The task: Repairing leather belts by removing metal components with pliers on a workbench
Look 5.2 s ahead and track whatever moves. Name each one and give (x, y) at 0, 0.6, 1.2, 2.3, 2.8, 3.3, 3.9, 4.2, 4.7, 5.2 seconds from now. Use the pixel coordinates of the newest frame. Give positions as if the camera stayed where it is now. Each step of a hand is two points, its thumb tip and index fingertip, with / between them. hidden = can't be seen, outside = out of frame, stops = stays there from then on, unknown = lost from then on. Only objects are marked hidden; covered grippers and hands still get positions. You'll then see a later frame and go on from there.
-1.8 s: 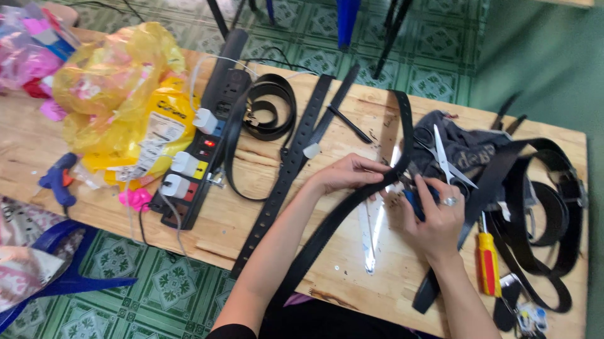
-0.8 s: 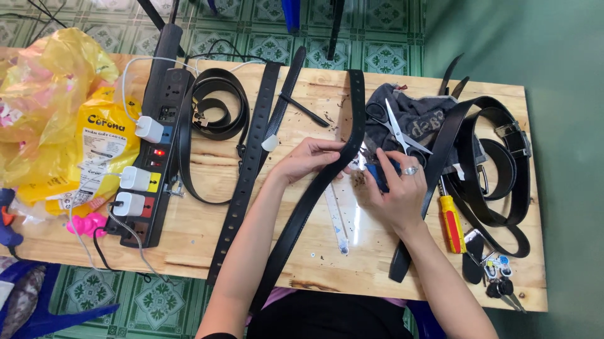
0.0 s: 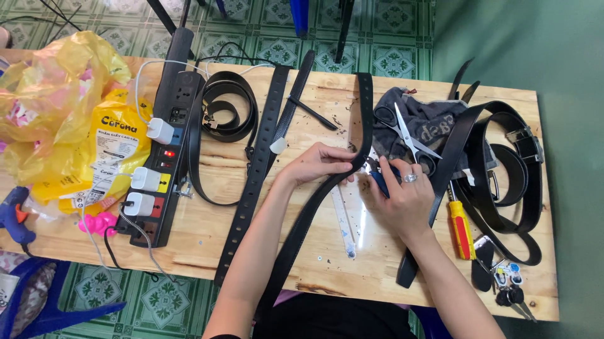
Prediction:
black leather belt strap without buckle: (329, 185) (331, 182) (331, 183) (320, 182) (322, 189) (325, 193) (327, 197) (326, 198) (325, 200) (324, 207)
left hand: (354, 170)/(363, 157) (351, 164)/(359, 151) (353, 167)/(361, 153) (356, 165)/(350, 147) (363, 156)/(361, 161) (362, 163)/(361, 165) (365, 157)/(367, 155) (365, 156)/(368, 153) (365, 159)/(366, 154) (364, 162)/(363, 160)

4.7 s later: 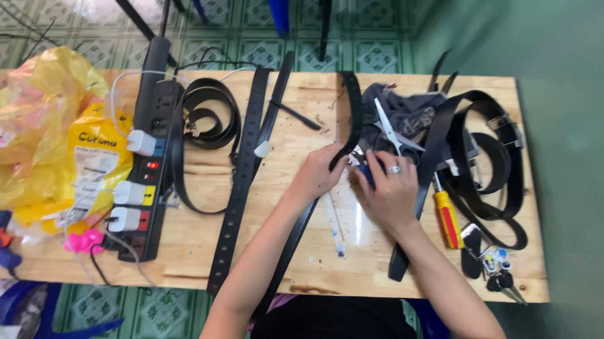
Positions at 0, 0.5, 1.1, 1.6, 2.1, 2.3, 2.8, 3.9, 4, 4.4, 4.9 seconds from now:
black leather belt strap without buckle: (312, 201) (313, 208) (319, 201) (322, 189) (322, 190) (322, 190) (319, 194) stops
left hand: (349, 157)/(349, 152) (348, 160)/(348, 158) (351, 159)/(350, 153) (344, 149)/(347, 152) (340, 148)/(331, 138) (321, 137)/(319, 141) (324, 148)/(313, 132) (331, 156)/(320, 134) (326, 150)/(318, 131) (323, 146)/(324, 139) (323, 145)/(322, 136)
right hand: (356, 168)/(368, 151) (359, 166)/(369, 152) (362, 167)/(372, 154) (366, 165)/(376, 151) (358, 177)/(363, 165) (358, 175)/(377, 183) outside (407, 170)/(389, 182) (398, 171)/(384, 180) (398, 163)/(386, 171) (397, 162)/(382, 169)

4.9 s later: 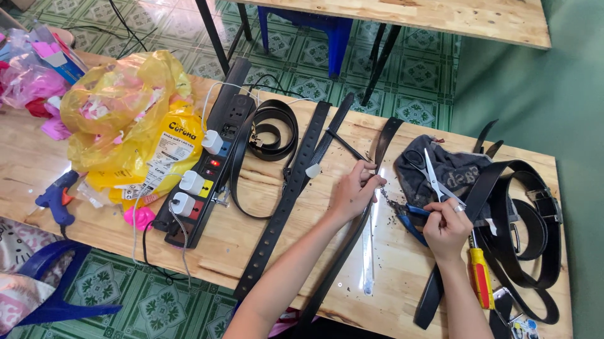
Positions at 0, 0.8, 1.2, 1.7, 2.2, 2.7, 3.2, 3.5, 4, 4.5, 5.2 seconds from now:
black leather belt strap without buckle: (361, 218) (363, 222) (364, 221) (365, 221) (365, 222) (356, 209) (353, 209) (356, 211) (357, 207) (359, 200) (345, 209)
blue-handled cutting pliers: (406, 215) (406, 215) (406, 215) (406, 215) (406, 215) (408, 215) (422, 214) (425, 213) (419, 209) (423, 211) (427, 209)
left hand: (378, 176)/(378, 169) (377, 176)/(376, 168) (379, 176)/(377, 168) (379, 175)/(378, 167) (379, 175)/(379, 168) (374, 167)/(380, 159) (372, 174)/(382, 167) (380, 180)/(387, 175) (384, 184)/(388, 174) (382, 181)/(391, 171) (376, 176)/(379, 168)
right hand: (441, 207)/(425, 211) (436, 208)/(422, 210) (437, 209)/(424, 210) (437, 209)/(424, 210) (436, 209)/(422, 210) (407, 222)/(422, 219) (416, 216)/(418, 210) (424, 214)/(426, 206) (415, 210)/(420, 203) (415, 206)/(425, 201) (422, 209)/(455, 194)

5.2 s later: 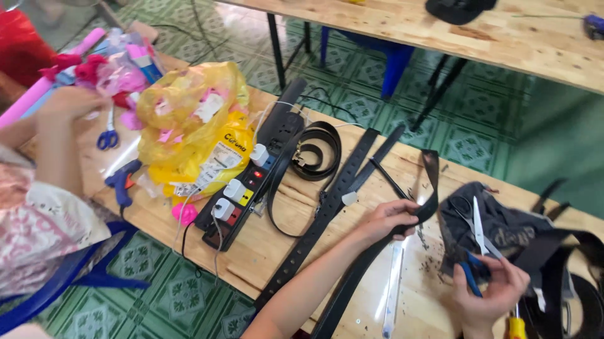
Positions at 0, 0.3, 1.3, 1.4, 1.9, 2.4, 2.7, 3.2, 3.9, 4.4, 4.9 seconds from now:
black leather belt strap without buckle: (377, 247) (377, 246) (389, 248) (389, 248) (388, 249) (390, 255) (393, 259) (392, 259) (387, 259) stops
blue-handled cutting pliers: (468, 266) (467, 266) (465, 268) (465, 269) (459, 264) (462, 261) (461, 261) (460, 262) (456, 264) (464, 266) (458, 263)
left hand: (416, 220)/(421, 213) (416, 220)/(420, 210) (421, 228)/(427, 223) (421, 228)/(429, 222) (422, 229)/(430, 223) (427, 236)/(437, 227) (432, 246)/(441, 234) (430, 244)/(442, 234) (428, 244)/(441, 238) (426, 240)/(440, 231) (428, 242)/(441, 237)
right hand: (462, 267)/(503, 260) (455, 265)/(492, 262) (456, 264)/(464, 271) (456, 264)/(464, 271) (450, 263)/(460, 269) (455, 259)/(465, 263) (455, 257)/(466, 263) (454, 258)/(464, 262) (449, 259)/(460, 272) (460, 259)/(466, 275) (449, 257)/(458, 267)

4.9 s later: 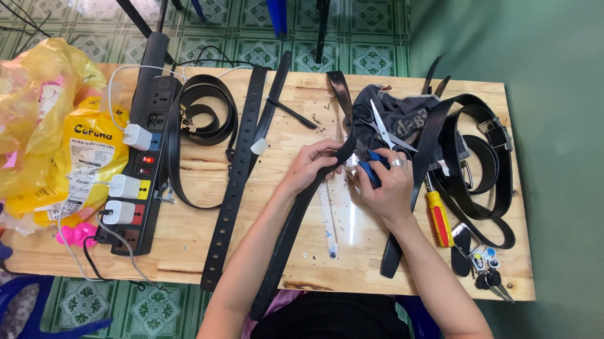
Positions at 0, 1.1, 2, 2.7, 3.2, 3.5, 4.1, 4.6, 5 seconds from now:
blue-handled cutting pliers: (370, 167) (372, 167) (367, 166) (368, 163) (366, 163) (367, 164) (367, 166) (361, 167) (356, 170)
left hand: (337, 159)/(348, 149) (339, 159)/(348, 148) (339, 159)/(348, 149) (339, 159)/(349, 144) (338, 160)/(345, 143) (336, 158)/(344, 141) (334, 154)/(340, 135) stops
right hand: (358, 164)/(369, 171) (362, 162)/(374, 174) (358, 164)/(370, 174) (358, 162)/(367, 164) (356, 162)/(368, 171) (356, 163)/(369, 171) (355, 164)/(367, 171) (349, 168)/(363, 173) (346, 172)/(357, 171)

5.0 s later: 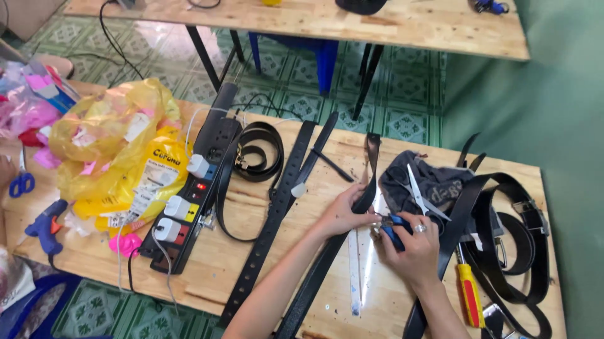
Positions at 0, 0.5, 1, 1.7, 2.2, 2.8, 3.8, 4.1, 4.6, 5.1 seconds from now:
black leather belt strap without buckle: (336, 241) (339, 241) (337, 241) (346, 236) (339, 228) (308, 251) (334, 282) (347, 259) (346, 238) (345, 247)
left hand: (381, 219)/(376, 190) (376, 213)/(371, 186) (373, 217)/(372, 189) (364, 191)/(367, 189) (353, 180)/(360, 183) (309, 219)/(318, 228) (339, 312)/(326, 302) (365, 255)/(357, 241) (369, 204)/(363, 195) (373, 215)/(367, 209)
right hand: (382, 229)/(392, 229) (384, 227)/(396, 232) (392, 223)/(404, 229) (392, 223)/(403, 225) (388, 223)/(399, 225) (379, 235)/(389, 233) (379, 232)/(389, 227) (384, 228)/(391, 229) (397, 221)/(396, 228) (391, 223)/(395, 217)

